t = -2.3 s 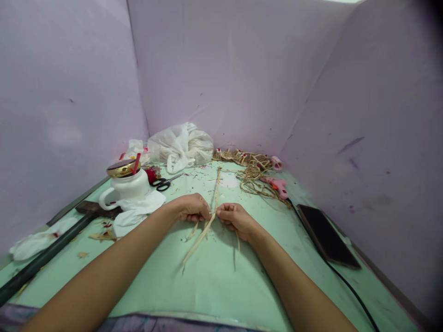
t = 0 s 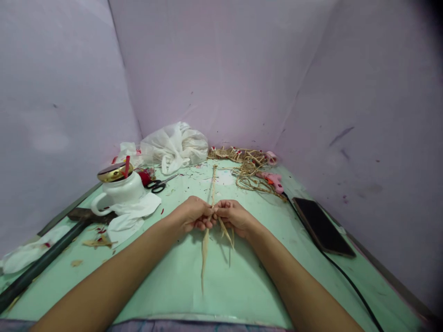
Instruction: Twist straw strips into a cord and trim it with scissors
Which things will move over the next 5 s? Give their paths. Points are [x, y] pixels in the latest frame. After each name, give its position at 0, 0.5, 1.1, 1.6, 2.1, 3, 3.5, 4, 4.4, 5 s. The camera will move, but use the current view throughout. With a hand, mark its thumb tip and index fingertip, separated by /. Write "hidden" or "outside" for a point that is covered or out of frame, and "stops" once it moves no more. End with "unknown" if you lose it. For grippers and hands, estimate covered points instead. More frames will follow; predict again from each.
left hand: [213, 212]/[214, 217] [213, 219]/[211, 219] [215, 217]/[209, 217] [215, 219]/[213, 220] [216, 232]/[218, 238] [216, 223]/[211, 222] [213, 222]/[210, 223] [215, 222]/[211, 224] [212, 225]/[213, 228] [213, 214]/[212, 223]
right hand: [213, 214]/[216, 214] [219, 218]/[219, 220] [218, 220]/[219, 225] [216, 218]/[218, 221] [216, 219]/[217, 220] [220, 221]/[220, 223] [218, 231]/[216, 236] [217, 220]/[217, 223] stops

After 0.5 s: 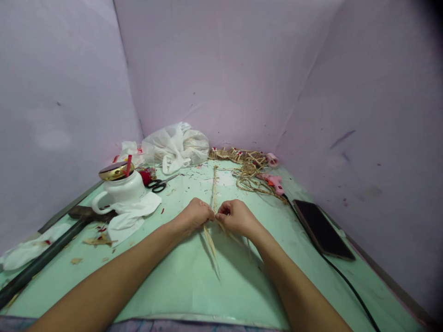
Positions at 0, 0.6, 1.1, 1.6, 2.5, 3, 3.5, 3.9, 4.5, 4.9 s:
left hand: [214, 219]/[212, 219] [216, 218]/[209, 217] [216, 219]/[213, 221] [216, 233]/[218, 239] [217, 224]/[212, 222] [214, 222]/[210, 223] [215, 223]/[212, 224] [212, 225]/[213, 229] [214, 214]/[212, 223] [216, 226]/[216, 228]
right hand: [219, 218]/[219, 220] [219, 220]/[219, 226] [217, 219]/[218, 222] [216, 220]/[217, 220] [220, 222]/[220, 224] [218, 231]/[217, 237] [217, 221]/[218, 224] [219, 222]/[224, 223] [219, 221]/[221, 223] [218, 226]/[219, 226]

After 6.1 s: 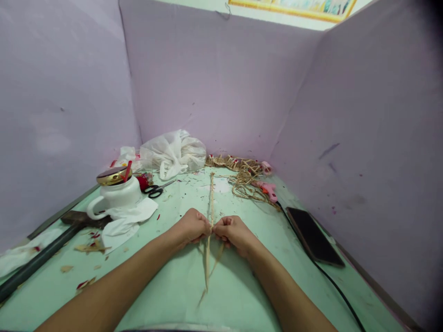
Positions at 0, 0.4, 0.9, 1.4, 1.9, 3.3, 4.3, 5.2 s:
left hand: [209, 232]/[208, 234] [211, 240]/[211, 249] [213, 232]/[215, 237] [213, 236]/[208, 234] [212, 235]/[209, 235] [215, 241]/[209, 250] [213, 235]/[208, 237] [211, 242]/[208, 251]
right hand: [215, 232]/[217, 235] [217, 232]/[218, 233] [216, 231]/[218, 230] [220, 236]/[217, 237] [217, 246]/[218, 249] [215, 235]/[217, 235] [216, 247]/[219, 247] [214, 237]/[216, 237]

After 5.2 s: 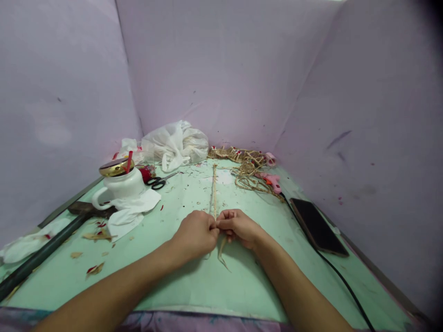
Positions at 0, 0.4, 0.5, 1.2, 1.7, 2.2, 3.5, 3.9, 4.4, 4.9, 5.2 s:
left hand: [214, 231]/[211, 240] [219, 230]/[211, 244] [212, 214]/[211, 223] [217, 224]/[214, 227] [214, 230]/[213, 231] [214, 230]/[212, 232] [214, 234]/[212, 241] [211, 224]/[213, 229] [212, 233]/[210, 234] [213, 228]/[212, 231] [214, 226]/[211, 227]
right hand: [217, 227]/[219, 226] [216, 225]/[220, 224] [216, 225]/[218, 224] [219, 226]/[219, 225] [217, 231]/[219, 227] [220, 239]/[221, 243] [217, 229]/[219, 231] [219, 230]/[218, 233] [219, 235]/[222, 239] [215, 235]/[218, 237] [222, 214]/[216, 214]

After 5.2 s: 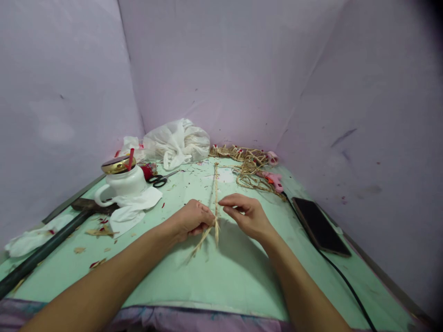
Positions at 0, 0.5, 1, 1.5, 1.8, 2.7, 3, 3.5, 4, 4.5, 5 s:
braided straw cord with loose strip ends: [217, 210] [208, 194] [221, 167] [216, 171] [220, 171] [221, 165] [224, 170] [224, 173] [228, 173] [229, 172] [232, 172]
left hand: [214, 223]/[212, 224] [205, 189]/[205, 195] [195, 143]/[199, 141] [192, 154]/[200, 148] [198, 162]/[204, 161] [218, 161]/[216, 164] [218, 163]/[216, 165] [218, 167]/[218, 172] [220, 161]/[221, 164] [224, 164]/[222, 168] [220, 162]/[220, 162]
right hand: [223, 212]/[217, 212] [212, 192]/[210, 194] [217, 160]/[218, 166] [212, 164]/[213, 169] [216, 161]/[216, 166] [218, 163]/[219, 169] [220, 161]/[220, 164] [220, 165]/[221, 165] [221, 162]/[221, 164] [223, 161]/[225, 163] [226, 162]/[227, 162]

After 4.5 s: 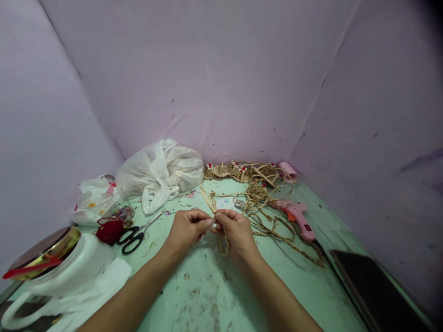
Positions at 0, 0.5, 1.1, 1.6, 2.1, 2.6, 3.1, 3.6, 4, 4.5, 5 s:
braided straw cord with loose strip ends: [224, 235] [229, 232] [225, 236] [227, 236] [224, 236] [220, 238] [211, 223] [211, 219] [210, 218] [209, 218] [207, 222]
left hand: [215, 221]/[213, 226] [208, 218]/[210, 214] [212, 220]/[214, 223] [211, 224]/[219, 224] [214, 223]/[211, 226] [209, 224]/[206, 227] [212, 222]/[208, 226] [213, 222]/[211, 224] [211, 220]/[208, 223] [212, 219]/[205, 216] [208, 217]/[203, 216]
right hand: [214, 214]/[217, 214] [219, 212]/[220, 212] [213, 215]/[214, 215] [216, 216]/[216, 216] [214, 217]/[216, 216] [211, 218]/[213, 218] [212, 216]/[214, 218] [212, 215]/[213, 217] [211, 216]/[211, 218] [210, 217]/[210, 218] [203, 224]/[204, 221]

